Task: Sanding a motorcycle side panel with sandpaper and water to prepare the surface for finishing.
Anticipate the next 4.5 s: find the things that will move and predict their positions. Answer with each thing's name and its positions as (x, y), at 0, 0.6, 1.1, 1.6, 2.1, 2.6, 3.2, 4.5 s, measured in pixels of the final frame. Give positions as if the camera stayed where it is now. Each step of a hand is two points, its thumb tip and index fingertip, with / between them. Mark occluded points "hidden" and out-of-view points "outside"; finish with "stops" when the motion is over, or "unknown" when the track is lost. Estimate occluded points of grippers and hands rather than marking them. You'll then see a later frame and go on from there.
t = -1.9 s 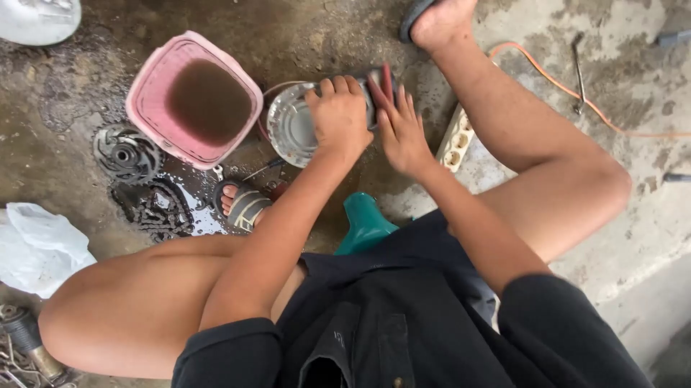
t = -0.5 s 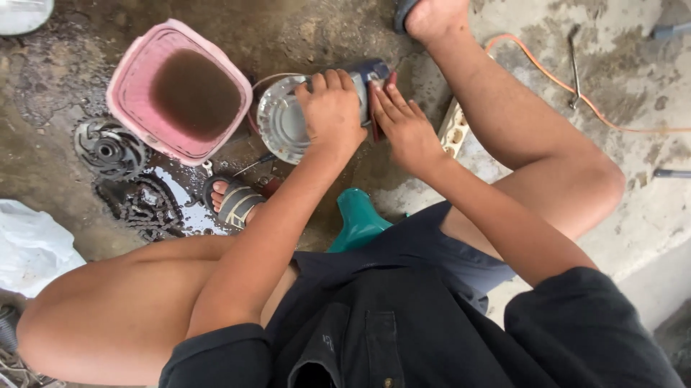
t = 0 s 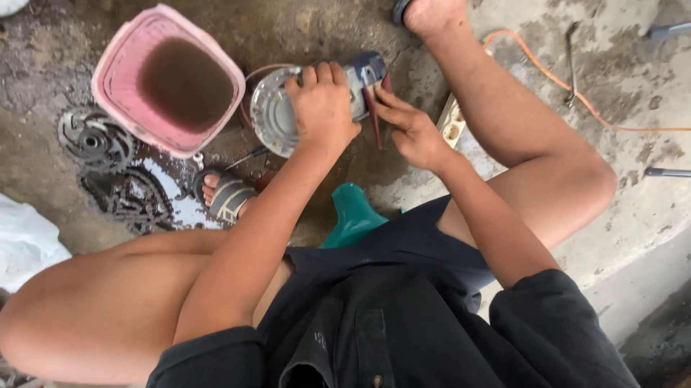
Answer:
curved blue metal panel with rusty underside: (345, 93) (341, 90) (345, 91) (347, 91) (343, 93) (344, 93) (340, 105) (339, 74)
folded red sandpaper: (378, 108) (373, 91) (367, 68) (372, 86) (366, 69) (363, 61) (404, 112) (435, 104)
left hand: (357, 125)/(329, 66) (355, 124)/(328, 64) (355, 127)/(330, 66) (359, 127)/(332, 68) (359, 126)/(331, 65) (360, 124)/(330, 71) (339, 146)/(332, 75) (239, 96)/(263, 105)
right hand: (402, 133)/(369, 106) (371, 84)/(383, 73) (359, 58)/(375, 41) (365, 79)/(380, 69) (359, 56)/(367, 47) (359, 50)/(365, 40) (404, 103)/(408, 86) (422, 55)/(435, 28)

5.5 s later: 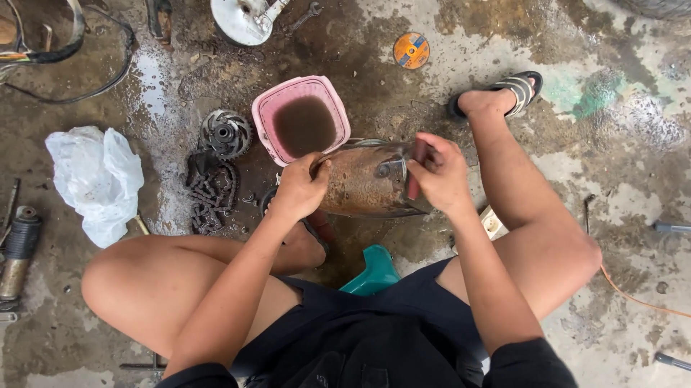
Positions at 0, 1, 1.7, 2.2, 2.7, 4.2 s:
curved blue metal panel with rusty underside: (365, 181) (369, 192) (365, 201) (366, 192) (372, 182) (364, 189)
folded red sandpaper: (416, 169) (371, 156) (368, 149) (374, 147) (404, 137) (369, 153)
left hand: (329, 167)/(332, 163) (351, 163)/(356, 155) (351, 161)/(356, 149) (342, 165)/(345, 155) (338, 165)/(338, 156) (330, 171)/(331, 160)
right hand: (408, 163)/(418, 134) (371, 160)/(380, 134) (364, 156)/(376, 132) (361, 150)/(370, 125) (400, 139)/(406, 118) (365, 162)/(367, 135)

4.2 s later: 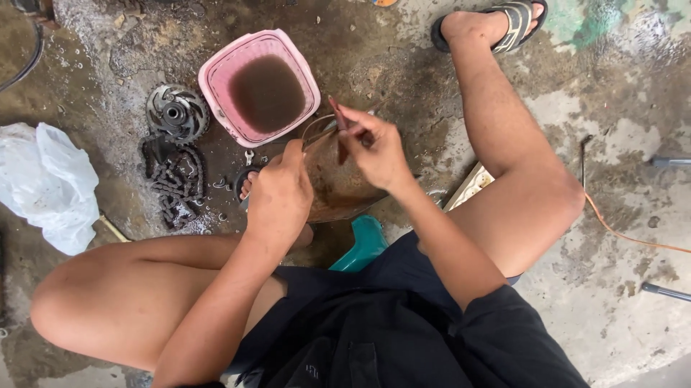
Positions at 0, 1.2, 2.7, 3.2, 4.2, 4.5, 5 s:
curved blue metal panel with rusty underside: (340, 175) (334, 176) (340, 173) (328, 168) (329, 168) stops
folded red sandpaper: (341, 129) (332, 129) (339, 126) (394, 119) (381, 123) stops
left hand: (298, 159)/(297, 145) (300, 156)/(298, 142) (299, 158)/(298, 146) (271, 159)/(268, 146) (280, 128)/(284, 147) (350, 118)/(337, 138) (371, 120)/(366, 101)
right hand: (339, 140)/(337, 109) (330, 137)/(326, 106) (328, 139)/(331, 109) (402, 111)/(398, 96) (384, 122)/(381, 107) (383, 125)/(386, 113) (379, 126)/(377, 111)

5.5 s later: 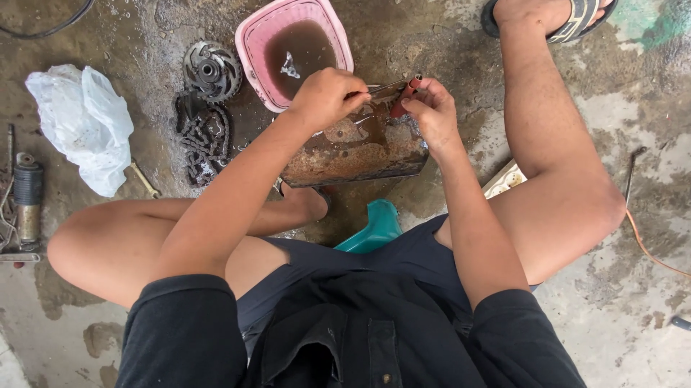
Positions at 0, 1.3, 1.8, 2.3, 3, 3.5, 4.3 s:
folded red sandpaper: (406, 97) (409, 101) (409, 99) (409, 99) (408, 99) (405, 100) (382, 143)
left hand: (367, 96)/(362, 102) (305, 60)/(292, 75) (320, 55)/(306, 67) (305, 123)/(295, 113) (321, 142)/(291, 148) (313, 142)/(277, 135) (297, 126)/(304, 120)
right hand: (404, 102)/(407, 90) (408, 105)/(412, 97) (407, 106)/(410, 91) (405, 105)/(409, 91) (405, 104)/(412, 99) (404, 107)/(424, 80) (388, 149)/(381, 147)

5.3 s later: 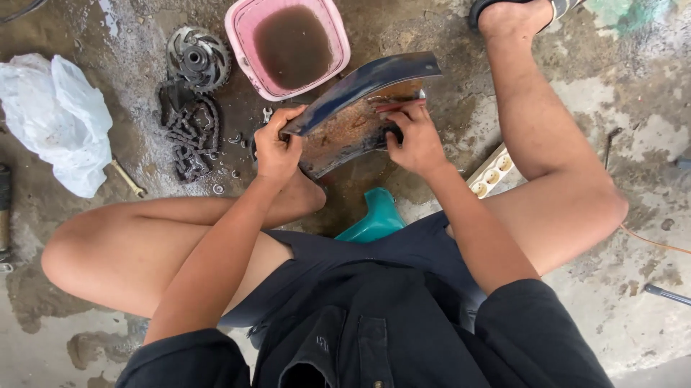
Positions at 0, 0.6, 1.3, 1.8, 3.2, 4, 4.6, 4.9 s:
curved blue metal panel with rusty underside: (356, 111) (367, 113) (369, 110) (362, 107) (398, 97) stops
folded red sandpaper: (397, 107) hidden hidden hidden (380, 129) (417, 111) (409, 110) (405, 109)
left hand: (294, 117)/(304, 105) (269, 71)/(266, 62) (349, 53)/(342, 84) (360, 166)/(355, 130) (334, 139)/(352, 109) (341, 140)/(365, 109) (339, 136)/(362, 105) (337, 132)/(362, 102)
right hand: (388, 133)/(388, 116) (391, 131)/(401, 122) (389, 126)/(398, 102) (392, 134)/(396, 111) (362, 180)/(365, 146) (396, 130)/(403, 129) (403, 125)/(397, 111) (401, 123)/(396, 104)

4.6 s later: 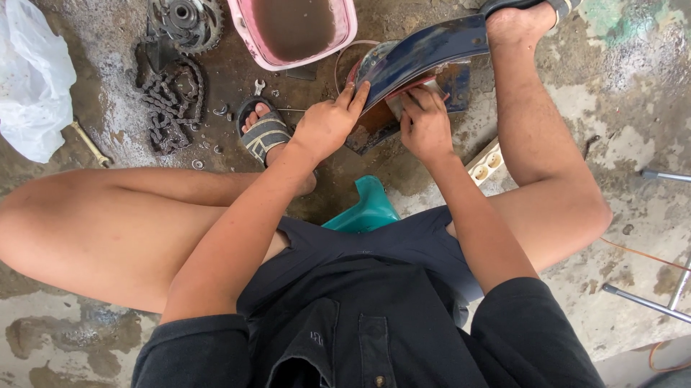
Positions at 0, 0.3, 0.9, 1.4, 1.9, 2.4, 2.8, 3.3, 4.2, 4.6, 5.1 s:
curved blue metal panel with rusty underside: (410, 78) (411, 76) (419, 75) (428, 79) (421, 73) (419, 74) (420, 80) (411, 70) (414, 66) (419, 63) (418, 69)
folded red sandpaper: (412, 95) (409, 94) (390, 106) (404, 93) (418, 81) (445, 66) (407, 92) (398, 86) (389, 86) (412, 73) (400, 85)
left hand: (339, 115)/(368, 82) (338, 111)/(368, 80) (344, 116)/(375, 82) (352, 116)/(382, 87) (348, 117)/(373, 84) (346, 116)/(370, 85) (343, 115)/(369, 86) (343, 89)/(364, 65) (348, 88)/(360, 68) (351, 91)/(372, 69) (345, 94)/(367, 72)
right hand: (404, 110)/(400, 95) (403, 108)/(400, 87) (361, 146)/(378, 106) (379, 136)/(397, 104) (381, 120)/(400, 90) (403, 93)/(427, 75) (373, 124)/(389, 100) (376, 117)/(386, 95) (360, 125)/(369, 99) (372, 109)/(393, 84) (365, 122)/(379, 95)

